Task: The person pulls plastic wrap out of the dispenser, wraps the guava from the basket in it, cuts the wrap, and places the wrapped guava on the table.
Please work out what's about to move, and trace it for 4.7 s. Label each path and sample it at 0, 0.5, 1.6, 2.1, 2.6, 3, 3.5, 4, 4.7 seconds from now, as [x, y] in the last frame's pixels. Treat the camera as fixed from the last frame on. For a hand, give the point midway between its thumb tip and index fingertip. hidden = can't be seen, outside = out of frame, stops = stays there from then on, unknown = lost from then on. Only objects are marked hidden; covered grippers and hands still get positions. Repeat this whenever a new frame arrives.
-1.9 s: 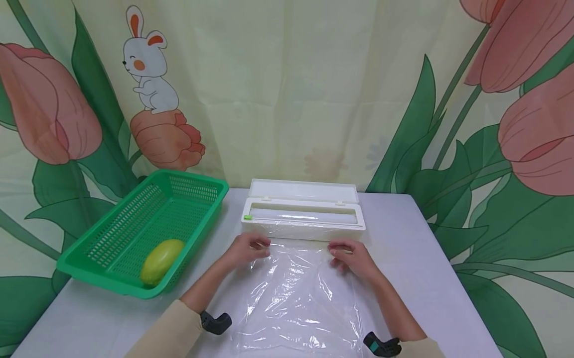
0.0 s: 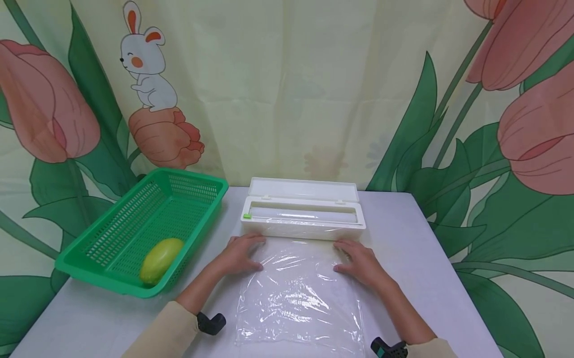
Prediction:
left hand: [266, 255] [268, 251] [266, 238] [259, 234] [243, 231] [230, 231] [221, 229] [215, 230] [195, 230]
right hand: [338, 257] [341, 247] [363, 216] stops

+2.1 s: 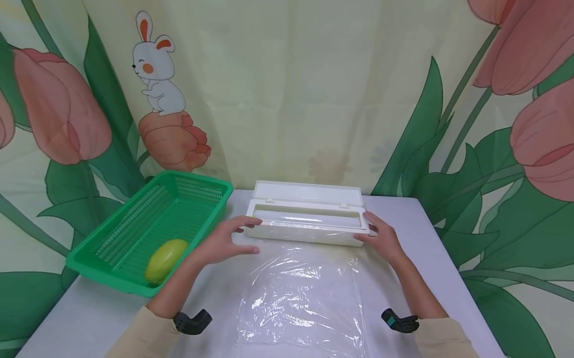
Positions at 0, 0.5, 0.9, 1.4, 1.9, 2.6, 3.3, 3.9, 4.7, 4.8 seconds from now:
left hand: [262, 236] [246, 233] [233, 233] [225, 231] [219, 231] [199, 231] [189, 234] [181, 234] [181, 247] [179, 250]

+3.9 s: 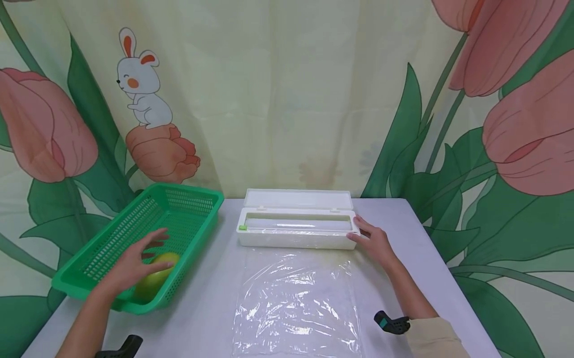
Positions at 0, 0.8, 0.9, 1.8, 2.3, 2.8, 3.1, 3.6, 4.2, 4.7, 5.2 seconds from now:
yellow-green guava: [156, 275] [156, 275] [156, 275] [158, 264] [164, 250] [168, 248] [182, 242] [191, 242] [213, 245] [235, 249] [246, 249]
left hand: [171, 246] [172, 259] [171, 263] [166, 259] [169, 243] [174, 240] [189, 238] [202, 239] [223, 243] [244, 247] [257, 249]

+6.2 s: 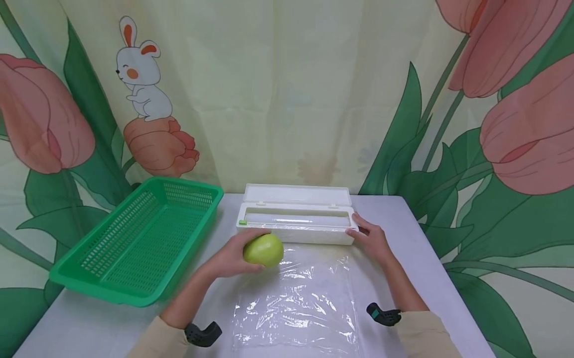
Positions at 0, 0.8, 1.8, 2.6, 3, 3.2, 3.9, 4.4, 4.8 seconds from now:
yellow-green guava: [263, 251] [280, 253] [295, 252] stops
left hand: [270, 251] [288, 254] [301, 253] [303, 254] [304, 253] [303, 253] [300, 253] [296, 256] [288, 260]
right hand: [355, 222] [354, 222] [355, 222] [354, 223] [354, 223] [356, 224] [362, 226] [357, 237] [356, 244]

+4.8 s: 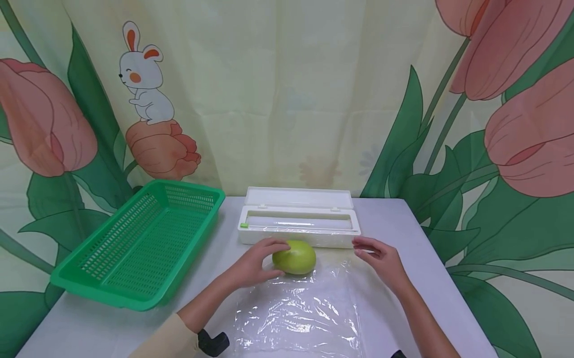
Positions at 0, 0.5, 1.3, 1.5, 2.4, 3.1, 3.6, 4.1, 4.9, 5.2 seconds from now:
clear plastic wrap sheet: [299, 301] [299, 301] [299, 301] [299, 301] [299, 301] [298, 295] [299, 283] [298, 272] [301, 258] [301, 253]
left hand: [289, 262] [277, 266] [261, 282] [259, 288] [249, 335] [246, 333] [249, 307] [254, 277] [257, 253] [256, 246]
right hand: [358, 246] [360, 261] [360, 284] [360, 291] [356, 332] [353, 329] [355, 305] [353, 284] [358, 254] [358, 245]

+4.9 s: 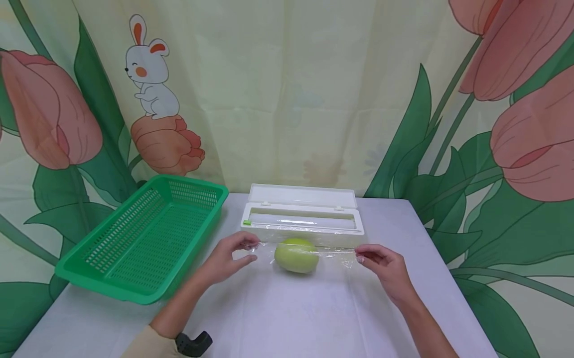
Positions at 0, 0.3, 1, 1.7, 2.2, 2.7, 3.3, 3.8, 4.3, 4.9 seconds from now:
clear plastic wrap sheet: [304, 257] [304, 251] [303, 246] [304, 244] [305, 243] [304, 242] [303, 245] [304, 247] [303, 247] [300, 250]
left hand: [260, 251] [259, 243] [254, 228] [258, 226] [258, 222] [256, 221] [255, 229] [255, 228] [259, 226] [297, 252]
right hand: [361, 254] [361, 245] [369, 234] [365, 223] [363, 220] [363, 221] [357, 228] [357, 230] [361, 227] [313, 245]

